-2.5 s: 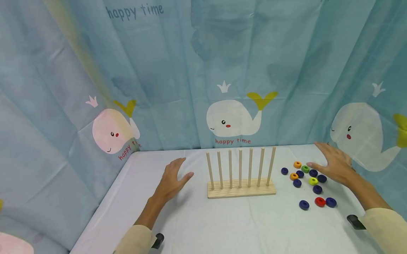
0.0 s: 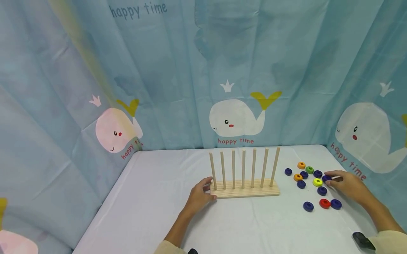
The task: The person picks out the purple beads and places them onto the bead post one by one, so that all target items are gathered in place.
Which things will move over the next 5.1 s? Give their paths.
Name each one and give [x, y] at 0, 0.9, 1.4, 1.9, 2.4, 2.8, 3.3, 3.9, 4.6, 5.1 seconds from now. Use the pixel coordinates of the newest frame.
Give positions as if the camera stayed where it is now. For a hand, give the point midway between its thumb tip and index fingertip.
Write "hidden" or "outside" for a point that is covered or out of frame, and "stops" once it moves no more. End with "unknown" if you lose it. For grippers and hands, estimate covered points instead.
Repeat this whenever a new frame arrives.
purple bead: [327, 179] [317, 168] [310, 161] [306, 156] [301, 153] [296, 150] [287, 147] [276, 144] [260, 145] [252, 147]
right hand: [326, 181] [316, 170] [309, 163] [305, 159] [300, 155] [295, 152] [286, 149] [274, 146] [259, 147] [249, 149]

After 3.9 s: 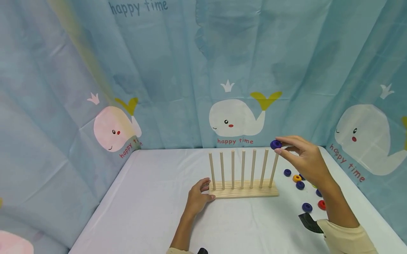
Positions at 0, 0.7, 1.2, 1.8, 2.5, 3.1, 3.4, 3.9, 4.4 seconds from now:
purple bead: [276, 145] [261, 145] [252, 147] [241, 149] [229, 152] [222, 151] [219, 151] [214, 152] [212, 151]
right hand: [275, 147] [259, 147] [249, 150] [238, 152] [226, 153] [218, 153] [215, 153] [211, 154] [208, 153]

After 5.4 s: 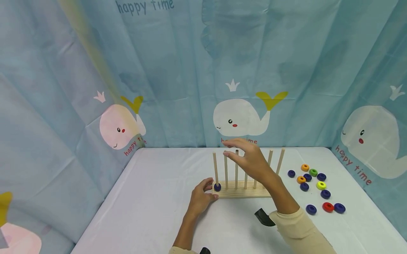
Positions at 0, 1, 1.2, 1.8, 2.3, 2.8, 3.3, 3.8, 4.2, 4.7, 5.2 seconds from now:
right hand: [220, 150] [261, 149] [271, 150] [289, 153] [302, 151] [316, 152] [319, 158] [325, 167] [324, 172] [329, 178] [327, 181]

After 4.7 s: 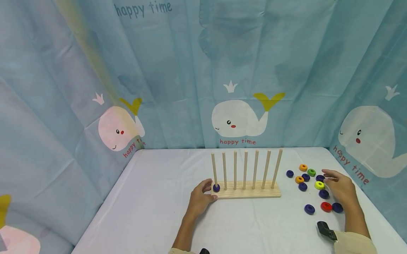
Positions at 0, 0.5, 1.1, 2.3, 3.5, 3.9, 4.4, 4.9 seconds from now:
purple bead: [320, 179] [321, 179] [320, 180] [311, 165] [297, 152] [296, 150] [291, 150] [284, 149]
right hand: [327, 177] [325, 181] [322, 181] [313, 164] [297, 152] [298, 150] [292, 151] [284, 150]

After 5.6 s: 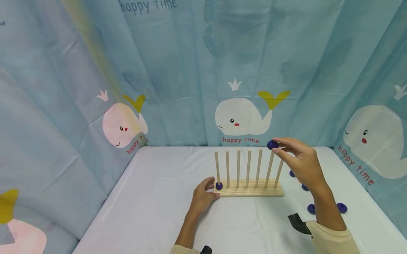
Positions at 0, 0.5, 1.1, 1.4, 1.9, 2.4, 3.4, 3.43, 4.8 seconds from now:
purple bead: [273, 145] [257, 145] [243, 147] [237, 148] [228, 149] [223, 149] [215, 159] [217, 180] [217, 180]
right hand: [272, 147] [256, 147] [240, 148] [234, 149] [224, 151] [218, 151] [213, 151] [213, 151] [256, 148]

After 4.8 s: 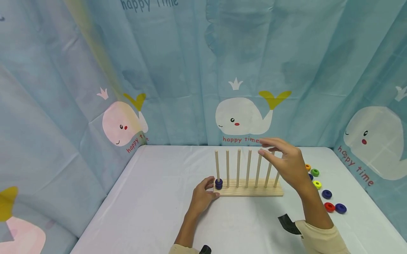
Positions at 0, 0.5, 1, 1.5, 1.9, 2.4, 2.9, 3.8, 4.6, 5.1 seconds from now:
right hand: [257, 148] [277, 150] [293, 150] [302, 151] [308, 154] [311, 164] [310, 170] [309, 177] [309, 177] [310, 171]

